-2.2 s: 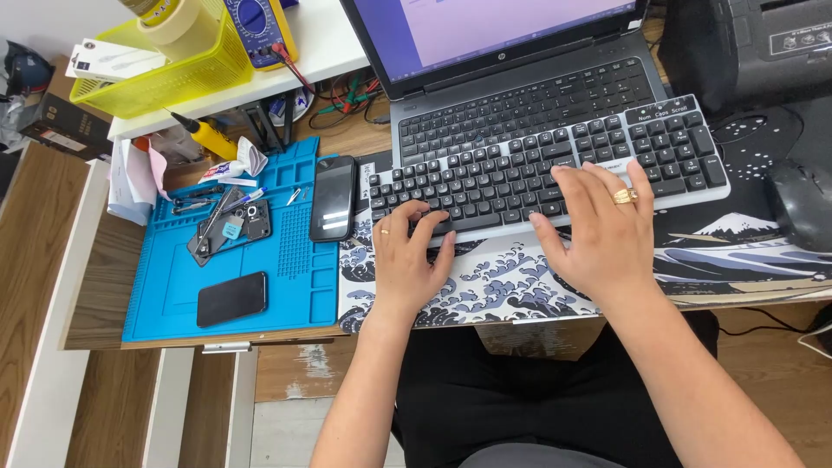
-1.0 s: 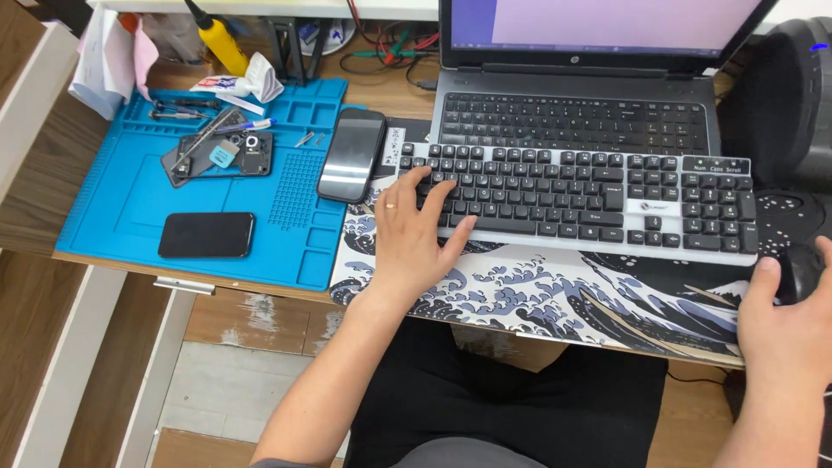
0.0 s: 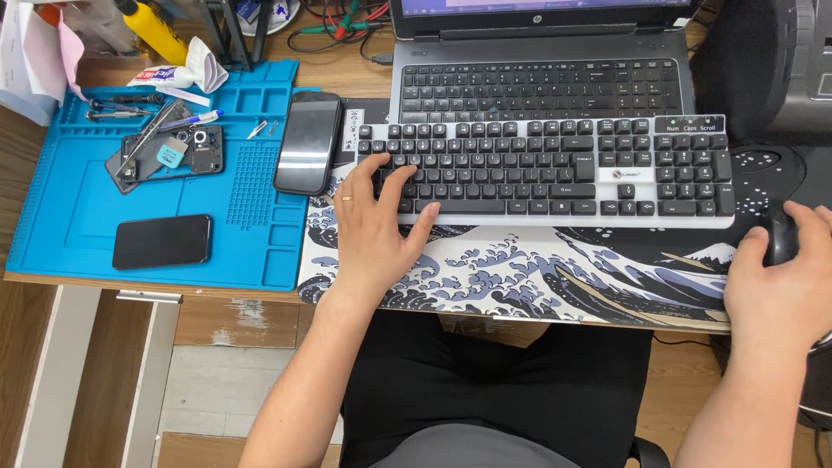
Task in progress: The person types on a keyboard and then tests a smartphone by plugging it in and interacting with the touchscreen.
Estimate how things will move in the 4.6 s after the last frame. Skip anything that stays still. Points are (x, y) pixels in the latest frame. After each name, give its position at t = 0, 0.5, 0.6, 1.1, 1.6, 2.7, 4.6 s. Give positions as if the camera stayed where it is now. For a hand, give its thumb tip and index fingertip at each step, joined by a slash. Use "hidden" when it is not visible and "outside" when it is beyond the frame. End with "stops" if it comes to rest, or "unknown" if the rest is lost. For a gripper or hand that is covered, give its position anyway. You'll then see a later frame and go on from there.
black computer mouse: (780, 234) (781, 238) (782, 238) (782, 240) (787, 243) stops
left hand: (431, 203)/(411, 171) (431, 203)/(411, 171) (432, 204)/(411, 172) (432, 205)/(411, 173) (563, 252)/(561, 184) (604, 226)/(594, 182) (426, 279)/(377, 228)
right hand: (763, 233)/(789, 207) (763, 235)/(789, 209) (765, 235)/(791, 209) (764, 235)/(787, 211) (766, 236)/(795, 211) (772, 237)/(805, 212) (767, 230)/(810, 242)

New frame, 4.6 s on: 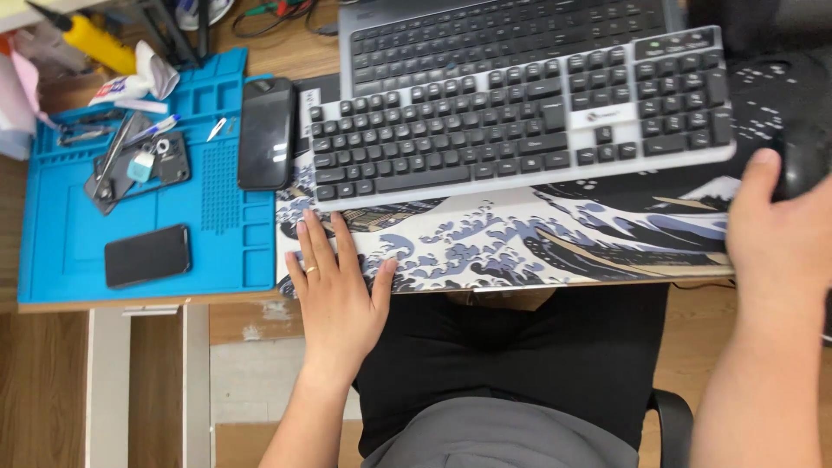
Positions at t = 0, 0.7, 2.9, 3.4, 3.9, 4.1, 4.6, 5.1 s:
black smartphone with rounded corners: (148, 256) (148, 256) (153, 261) (164, 252) (120, 279) (97, 298) (110, 310) (64, 303)
black computer mouse: (802, 166) hidden hidden hidden hidden hidden (761, 228) (761, 228)
left hand: (394, 261)/(337, 215) (337, 272)/(328, 251) (155, 281)/(143, 252) (156, 275)/(140, 244) (122, 299)/(102, 252) (95, 319)/(95, 274) (105, 324)/(96, 287) (62, 297)/(45, 277)
right hand: (770, 155)/(825, 161) (794, 169)/outside unknown

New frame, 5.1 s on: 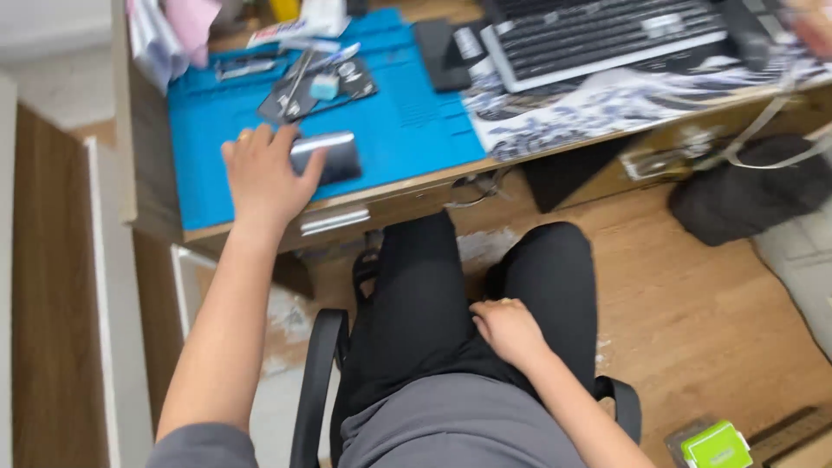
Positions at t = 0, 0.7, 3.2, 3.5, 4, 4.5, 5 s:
black smartphone with rounded corners: (321, 159) (310, 160) (230, 163) stops
wooden drawer with metal handle: (334, 221) hidden (398, 222) (363, 258) (348, 271) (341, 254) (346, 251)
left hand: (324, 149)/(297, 138) (313, 138)/(278, 128) unknown
right hand: (476, 318)/(472, 310) (430, 188)/(448, 160) (463, 224)/(450, 224) (453, 245)/(450, 252) (433, 255)/(438, 267) (417, 220)/(421, 231) (427, 220)/(428, 232)

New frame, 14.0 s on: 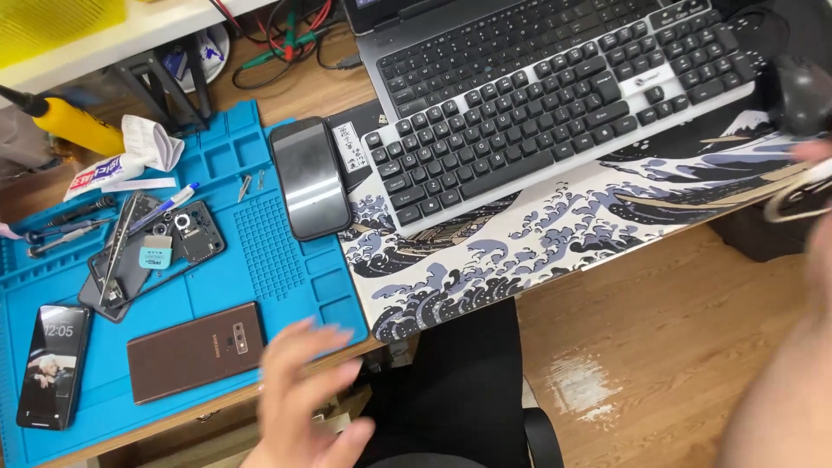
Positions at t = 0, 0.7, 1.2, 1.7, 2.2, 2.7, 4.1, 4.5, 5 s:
black computer mouse: (802, 94) (802, 94) (797, 64) (806, 61) (808, 61) (810, 62) (811, 69) (812, 63) (802, 66)
white charging cable: hidden (618, 322) (602, 281) (601, 281) (607, 277) (609, 282) (608, 305) (609, 300) (601, 283)
left hand: (356, 424)/(356, 357) (482, 238)/(493, 199) (494, 233)/(504, 200) (495, 229)/(502, 195) (494, 230)/(501, 197) (493, 238)/(498, 202) (489, 245)/(498, 208) (492, 247)/(501, 210) (494, 245)/(506, 213)

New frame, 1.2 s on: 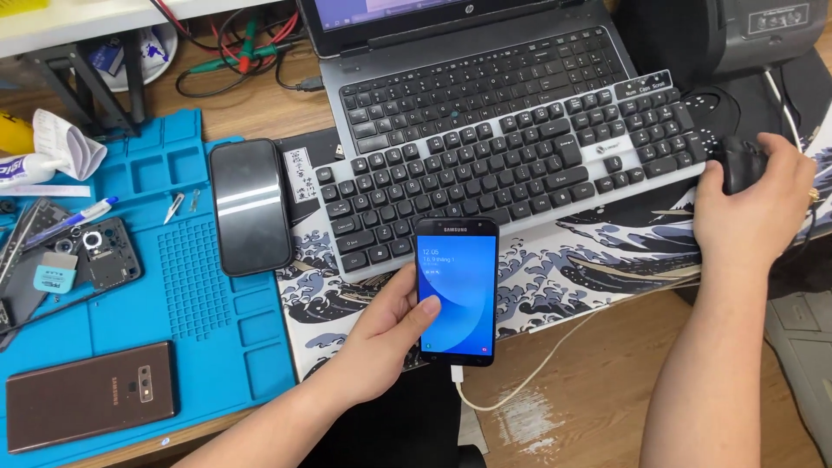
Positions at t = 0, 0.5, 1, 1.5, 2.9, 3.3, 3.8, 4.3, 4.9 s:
black computer mouse: (741, 164) (748, 161) (750, 162) (752, 163) (752, 168) (753, 163) (745, 162) (738, 144) (806, 210)
black Samsung smartphone with blue screen: (456, 291) (455, 287) (452, 286) (450, 289) (446, 301) (449, 304) (453, 302) (444, 297) (432, 345)
white charging cable: (539, 367) (539, 366) (545, 362) (547, 366) (543, 394) (545, 389) (538, 371) (543, 325) (627, 452)
left hand: (435, 302)/(452, 262) (436, 299)/(450, 256) (435, 300)/(449, 257) (434, 306)/(446, 263) (427, 316)/(444, 270) (431, 320)/(447, 274) (433, 318)/(451, 278) (433, 296)/(436, 265) (419, 362)/(419, 312)
right hand: (717, 165)/(762, 140) (726, 164)/(763, 145) (729, 163)/(765, 144) (728, 164)/(766, 144) (729, 164)/(771, 145) (729, 162)/(776, 139) (730, 165)/(770, 139) (721, 151)/(754, 120) (812, 252)/outside

